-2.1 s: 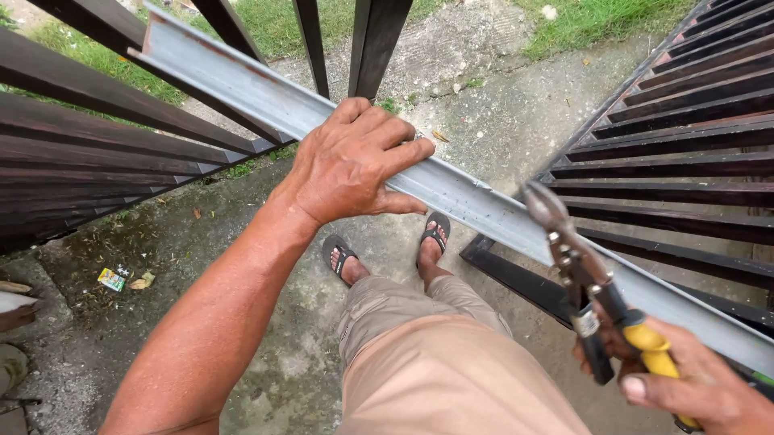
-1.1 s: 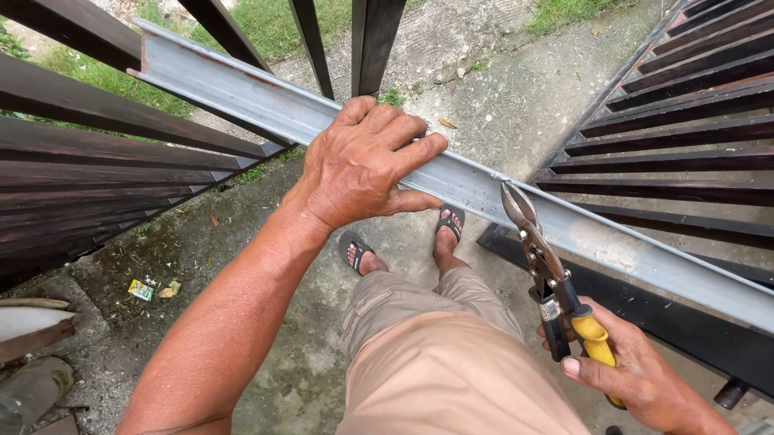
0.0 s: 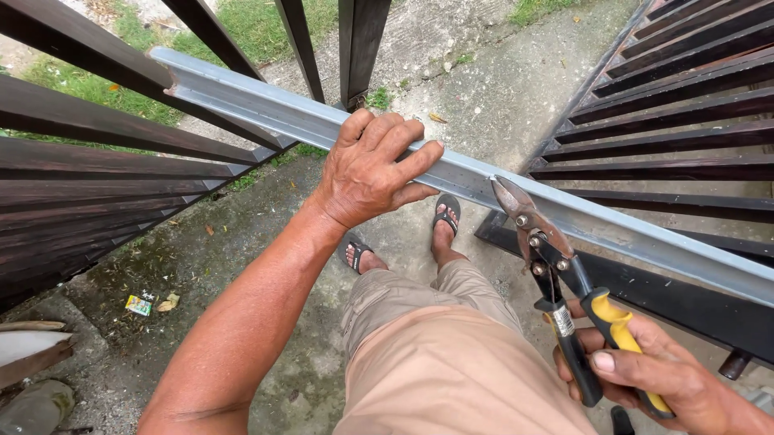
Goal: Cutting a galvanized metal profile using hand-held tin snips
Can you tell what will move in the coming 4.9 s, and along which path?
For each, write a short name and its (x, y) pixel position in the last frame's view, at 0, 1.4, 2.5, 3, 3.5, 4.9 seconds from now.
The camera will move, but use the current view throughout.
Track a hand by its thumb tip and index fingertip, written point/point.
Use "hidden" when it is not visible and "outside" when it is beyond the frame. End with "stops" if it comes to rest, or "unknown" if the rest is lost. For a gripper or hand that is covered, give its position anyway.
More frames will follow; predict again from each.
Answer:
galvanized metal channel: (466, 179) (474, 184) (478, 188) (474, 189) (473, 187) (479, 208)
yellow-handled tin snips: (566, 288) (610, 267) (562, 275) (557, 277) (549, 273) (569, 307)
left hand: (447, 190)/(437, 145) (448, 190)/(436, 149) (450, 195)/(433, 144) (446, 199)/(433, 144) (446, 200)/(434, 143) (437, 200)/(422, 172)
right hand: (596, 363)/(558, 329) (666, 341)/(599, 289) (600, 353)/(532, 298) (591, 356)/(536, 293) (576, 347)/(531, 289) (583, 379)/(573, 314)

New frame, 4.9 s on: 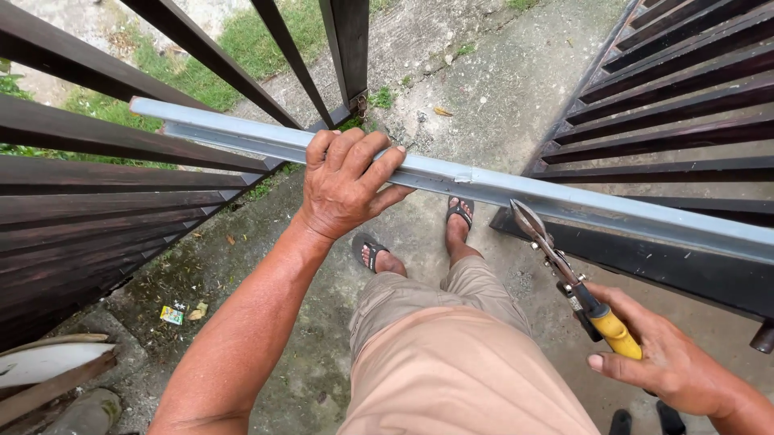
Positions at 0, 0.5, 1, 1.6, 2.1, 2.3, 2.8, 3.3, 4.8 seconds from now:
galvanized metal channel: (460, 182) (462, 187) (465, 199) (450, 201) (449, 193) (448, 192) (448, 194) stops
yellow-handled tin snips: (573, 283) (544, 283) (511, 285) (467, 275) (460, 267) (459, 267) (457, 267) (456, 267) (445, 258)
left hand: (417, 178)/(399, 152) (423, 197)/(402, 151) (418, 222)/(400, 169) (411, 216)/(394, 170) (412, 206)/(395, 161) (409, 206)/(396, 161) (407, 209)/(395, 165) (410, 212)/(397, 166) (410, 216)/(398, 171)
right hand: (591, 356)/(580, 290) (547, 358)/(541, 298) (503, 359)/(506, 300) (433, 330)/(456, 289) (424, 324)/(446, 286) (424, 322)/(448, 281) (424, 321)/(449, 278) (424, 321)/(448, 279) (410, 297)/(426, 273)

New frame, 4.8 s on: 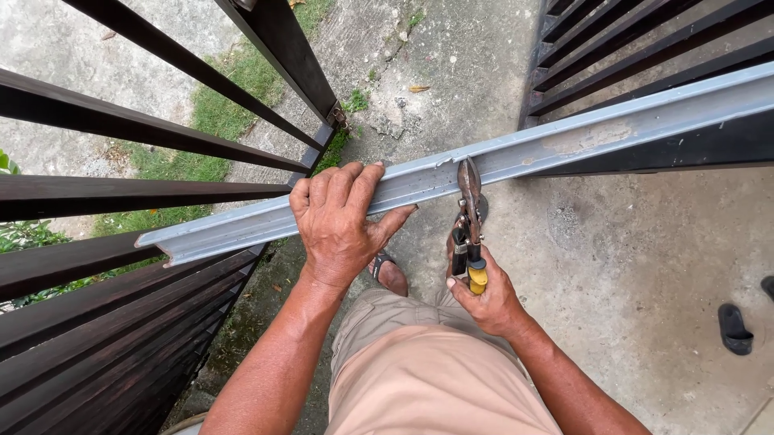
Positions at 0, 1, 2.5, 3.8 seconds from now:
yellow-handled tin snips: (470, 230) (483, 237) stops
right hand: (451, 280)/(457, 251) (459, 287)/(471, 259) (469, 299)/(472, 262) (469, 295)/(482, 265)

